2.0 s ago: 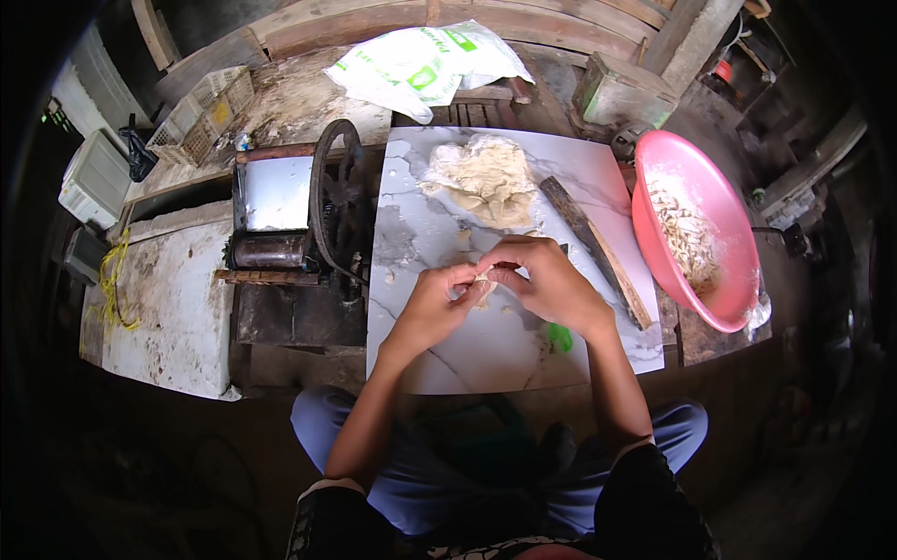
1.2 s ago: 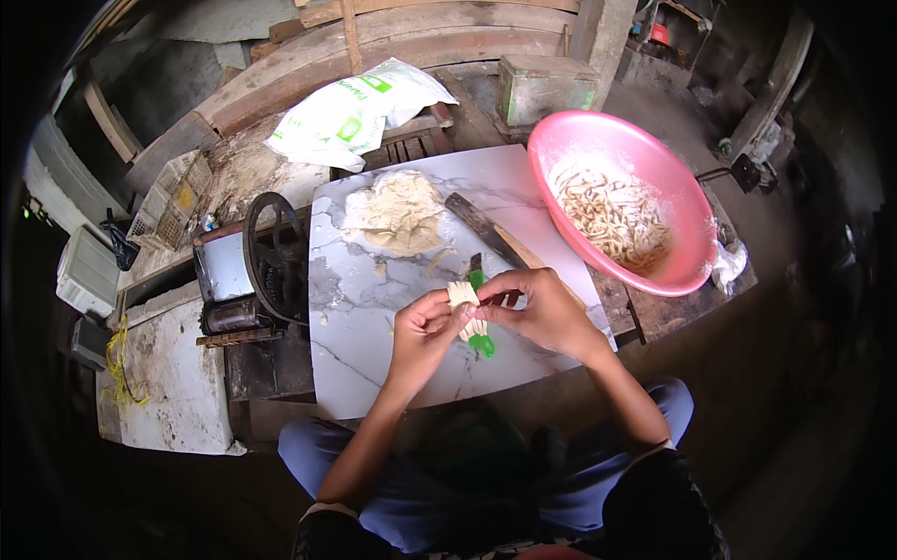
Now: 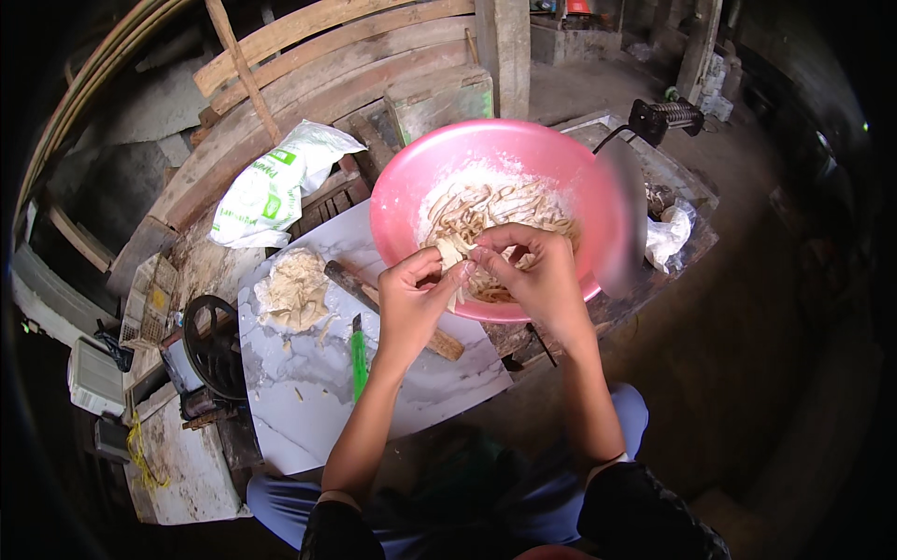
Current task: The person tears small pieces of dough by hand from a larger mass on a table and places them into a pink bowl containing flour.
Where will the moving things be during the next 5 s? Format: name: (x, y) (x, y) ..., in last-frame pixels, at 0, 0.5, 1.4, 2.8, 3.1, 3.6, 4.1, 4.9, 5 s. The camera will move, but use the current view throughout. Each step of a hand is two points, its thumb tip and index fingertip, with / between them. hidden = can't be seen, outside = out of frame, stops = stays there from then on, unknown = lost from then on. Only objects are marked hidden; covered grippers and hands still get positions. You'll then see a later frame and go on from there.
bunch of cut dough strips: (454, 262) (439, 267) (370, 325) (464, 291) (479, 277) (471, 304) (478, 291) (494, 324) (494, 324)
left hand: (467, 270)/(464, 254) (448, 261)/(442, 244) (384, 330)/(377, 304) (458, 295)/(460, 288) (473, 277)/(472, 275) (456, 294)/(457, 291) (470, 295)/(468, 290) (469, 330)/(465, 316) (460, 329)/(454, 313)
right hand: (483, 259)/(482, 249) (545, 236)/(545, 222) (398, 322)/(396, 310) (522, 288)/(516, 275) (499, 274)/(501, 266) (496, 282)/(491, 288) (500, 290)/(503, 285) (526, 325)/(528, 323) (529, 324)/(533, 320)

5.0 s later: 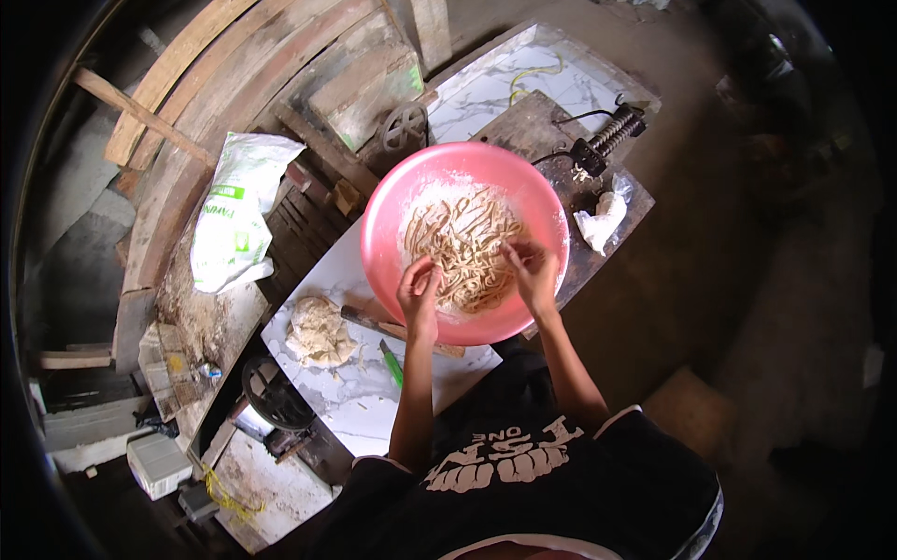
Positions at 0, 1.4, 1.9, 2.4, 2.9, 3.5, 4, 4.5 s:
small plastic bag of flour: (601, 220) (601, 220) (588, 224) (563, 267) (514, 261) (470, 263) (453, 259) (426, 279)
left hand: (439, 275)/(430, 260) (486, 285)/(487, 276) (500, 275)/(498, 262) (534, 274)/(515, 246) (507, 266)/(492, 260) (468, 263)/(445, 235) (423, 260)/(419, 230) (396, 263)/(409, 240)
right hand: (497, 255)/(499, 250) (533, 263)/(556, 240) (557, 241)/(561, 236) (546, 242)/(541, 236) (511, 236)/(510, 228) (464, 246)/(468, 240) (479, 228)/(468, 229) (444, 245)/(422, 249)

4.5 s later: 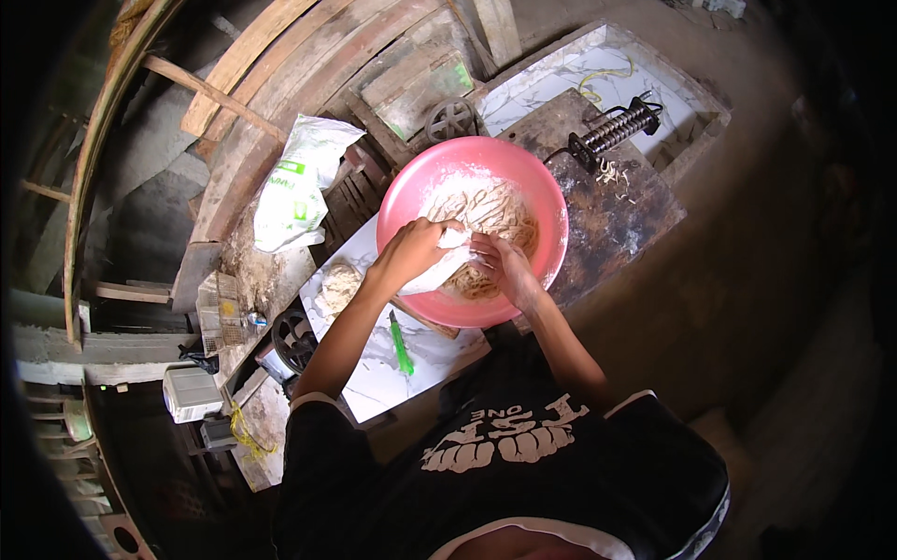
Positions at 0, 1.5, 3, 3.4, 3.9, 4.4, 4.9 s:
small plastic bag of flour: (442, 263) (471, 263) (596, 203) (602, 232) (607, 234) (601, 238) (601, 238)
left hand: (443, 248)/(458, 228) (455, 257)/(480, 239) (587, 186)/(587, 184) (594, 233)/(592, 221) (594, 246)/(595, 233) (541, 256)/(548, 245) (471, 265)/(473, 255)
right hand: (495, 238)/(474, 239) (500, 243)/(485, 241) (636, 251)/(626, 246) (634, 261)/(623, 255) (636, 259)/(624, 254) (604, 218)/(600, 210) (535, 172)/(525, 171)

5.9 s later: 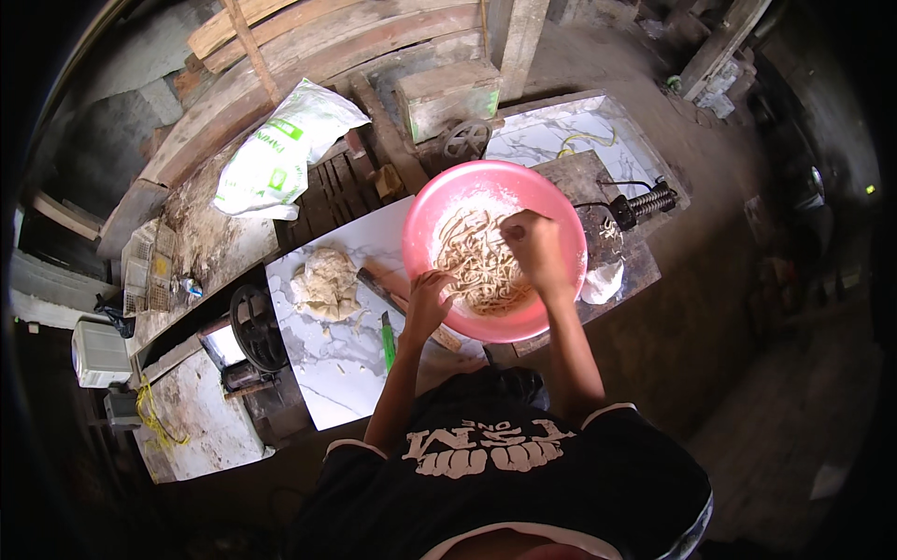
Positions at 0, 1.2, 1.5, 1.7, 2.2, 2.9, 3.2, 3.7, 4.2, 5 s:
large lump of dough: (325, 283) (325, 283) (325, 283) (325, 283) (325, 283) (325, 283) (325, 283) (325, 283) (370, 283) (339, 287)
right hand: (511, 234)/(510, 233) (517, 236)/(515, 231) (526, 244)/(524, 236) (521, 269)/(520, 258) (523, 300)/(517, 287) (488, 278)/(485, 266) (459, 280)/(453, 268) (409, 288)/(402, 263) (432, 293)/(417, 251) (424, 293)/(422, 274)

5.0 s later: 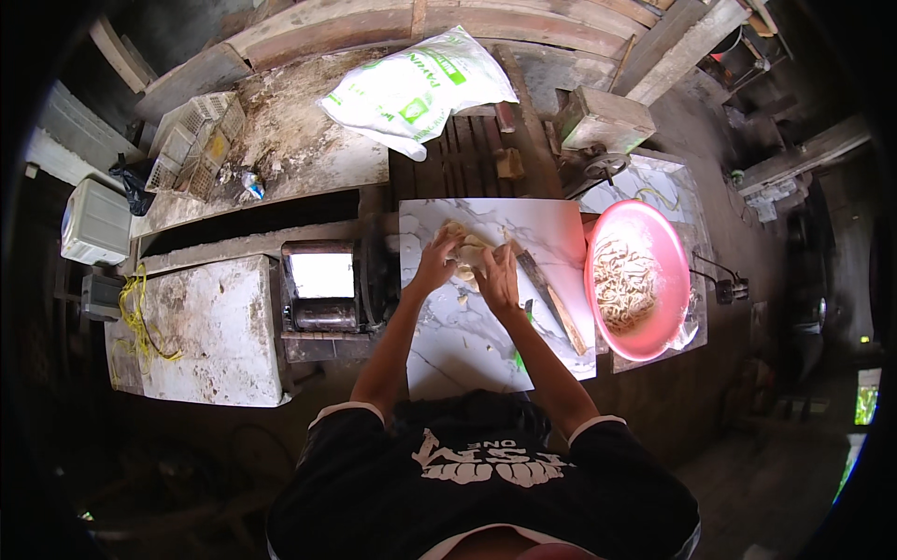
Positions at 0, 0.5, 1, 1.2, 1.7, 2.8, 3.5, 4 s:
left hand: (452, 268)/(461, 240) (462, 240)/(472, 237) (445, 240)/(450, 231) (443, 241)/(447, 233) (441, 237)/(444, 232) (450, 256)/(445, 236) (476, 265)/(465, 234) (489, 285)/(482, 262)
right hand: (476, 277)/(483, 259) (459, 276)/(468, 261) (455, 277)/(462, 268) (457, 274)/(462, 269) (444, 296)/(448, 264) (504, 264)/(501, 258) (514, 292)/(518, 296) (482, 293)/(478, 282)

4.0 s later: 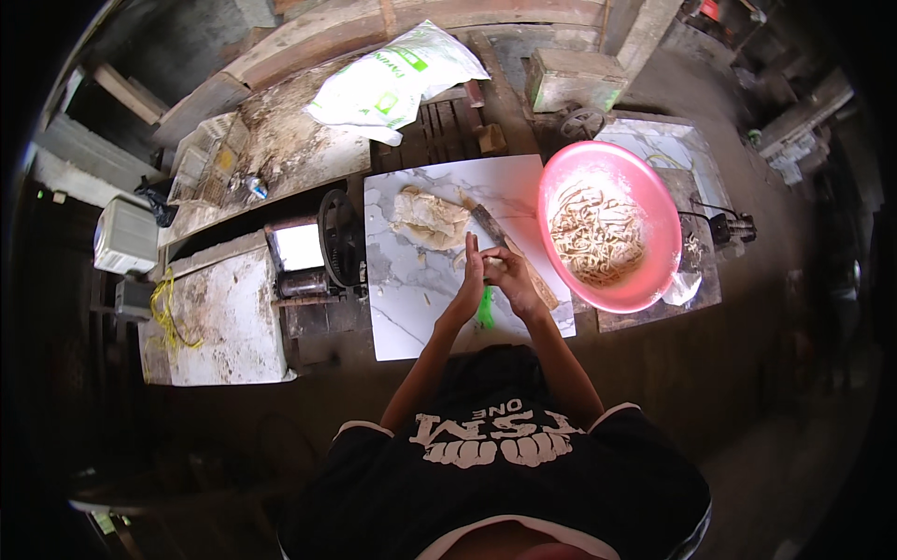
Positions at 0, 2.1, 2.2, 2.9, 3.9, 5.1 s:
handful of dough scraps: hidden (442, 291) (441, 291) (438, 291) (455, 211) (460, 202)
left hand: (487, 263)/(482, 243) (419, 304)/(421, 290) (420, 303)/(421, 289) (428, 275)/(433, 259) (437, 217)/(440, 197) (457, 219)/(460, 182)
right hand: (481, 272)/(478, 262) (447, 309)/(438, 298) (448, 310)/(439, 299) (441, 307)/(437, 279) (436, 225)/(439, 217) (446, 213)/(459, 178)

